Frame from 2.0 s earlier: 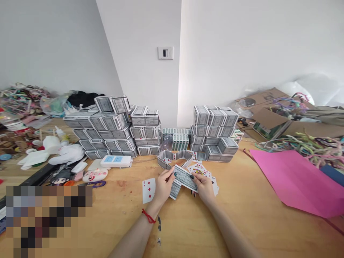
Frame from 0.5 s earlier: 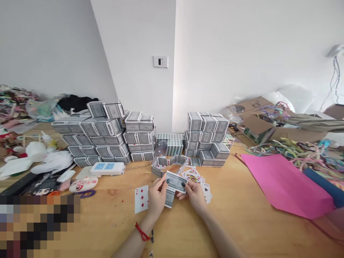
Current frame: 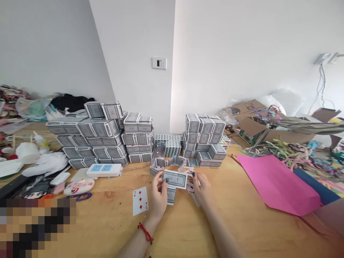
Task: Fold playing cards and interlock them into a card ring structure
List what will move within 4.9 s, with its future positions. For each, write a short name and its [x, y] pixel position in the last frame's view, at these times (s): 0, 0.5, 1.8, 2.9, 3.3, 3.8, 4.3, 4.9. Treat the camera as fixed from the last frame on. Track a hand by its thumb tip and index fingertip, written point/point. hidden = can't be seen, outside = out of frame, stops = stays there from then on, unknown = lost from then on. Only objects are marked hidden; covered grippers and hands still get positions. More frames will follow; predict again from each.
interlocked folded playing cards: [174, 183] [168, 178] [167, 178] stops
folded gray-backed playing card: hidden [186, 167] [185, 176] [183, 177] [185, 178] [184, 174] stops
left hand: [166, 181]/[163, 172] [160, 177]/[157, 170] [159, 177]/[156, 170] stops
right hand: [194, 176]/[190, 177] [185, 171]/[187, 162] [185, 184]/[191, 167] [183, 186]/[188, 165] [184, 186]/[185, 172] [187, 177]/[189, 182] [185, 180]/[185, 179] [184, 181]/[183, 180]

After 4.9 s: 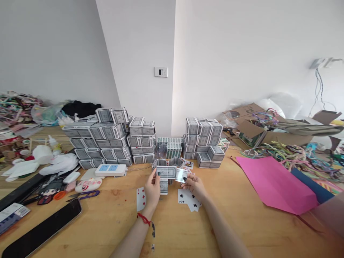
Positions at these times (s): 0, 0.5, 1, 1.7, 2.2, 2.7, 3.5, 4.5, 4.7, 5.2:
interlocked folded playing cards: [166, 176] [166, 176] [168, 178] [169, 178] [172, 179] [172, 180] [170, 177] [170, 184] [170, 181] [168, 176]
left hand: [159, 175]/[156, 168] [159, 175]/[158, 168] [161, 176]/[160, 170] [164, 177]/[162, 170] [166, 179]/[165, 169] [170, 180]/[163, 168] [164, 176]/[157, 174] [165, 177]/[164, 173] [169, 180]/[166, 172] [165, 178]/[163, 173]
right hand: [184, 179]/[183, 179] [185, 178]/[183, 178] [186, 178]/[183, 177] [186, 177]/[183, 177] [186, 177]/[184, 177] [185, 178]/[183, 177] [178, 189]/[178, 186] [177, 181]/[178, 180] [179, 179]/[179, 177] [190, 176]/[190, 171]

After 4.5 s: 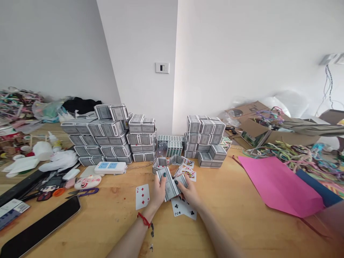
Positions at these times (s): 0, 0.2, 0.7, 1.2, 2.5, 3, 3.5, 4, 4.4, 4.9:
interlocked folded playing cards: [170, 183] [170, 181] [168, 175] [167, 175] [162, 171] [163, 170] stops
folded gray-backed playing card: hidden hidden [188, 170] [189, 173] [187, 173] [183, 176] [182, 176] [180, 181] stops
left hand: [165, 176]/[164, 172] [169, 179]/[166, 171] [165, 177]/[163, 172] [164, 176]/[162, 172] [166, 177]/[165, 171] [168, 177]/[167, 177] [168, 176]/[166, 177] [167, 176]/[166, 178] [167, 177]/[167, 179] [167, 177]/[166, 181]
right hand: [177, 181]/[178, 180] [179, 179]/[179, 177] [190, 175]/[191, 170] [187, 178]/[193, 173] [190, 174]/[189, 174] [185, 177]/[184, 175] [184, 177]/[182, 177] [183, 178]/[180, 182] [182, 179]/[180, 182] [182, 179]/[181, 185]

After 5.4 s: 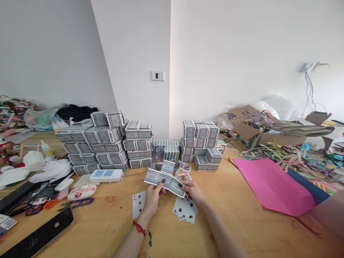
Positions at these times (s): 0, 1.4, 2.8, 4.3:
interlocked folded playing cards: [163, 177] [166, 179] [170, 183] [170, 185]
left hand: [165, 182]/[163, 190] [167, 183]/[166, 192] [167, 186]/[167, 185] [168, 188]/[167, 192]
right hand: [179, 185]/[181, 191] [179, 186]/[184, 193] [184, 181]/[184, 184] [181, 182]/[182, 187]

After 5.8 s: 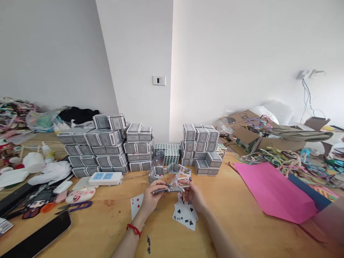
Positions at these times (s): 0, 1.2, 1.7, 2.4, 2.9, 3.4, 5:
interlocked folded playing cards: [171, 186] [170, 193] [170, 195] [173, 196] [172, 197] [173, 198] [179, 199]
left hand: [165, 191]/[168, 189] [166, 189]/[162, 183] [166, 189]/[162, 184] [169, 190]/[167, 186] [170, 191]/[165, 187] [169, 191]/[164, 186] [170, 204]/[172, 187]

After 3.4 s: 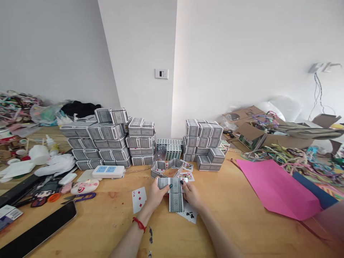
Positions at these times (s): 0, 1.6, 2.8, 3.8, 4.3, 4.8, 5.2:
interlocked folded playing cards: [175, 192] [181, 193] [181, 194] [182, 192] [182, 193] [183, 193] [176, 179]
left hand: [170, 185]/[166, 181] [172, 198]/[174, 182] [172, 197]/[174, 182] [172, 197]/[174, 181] [172, 198]/[175, 183] [172, 197]/[175, 183] [172, 188]/[165, 175]

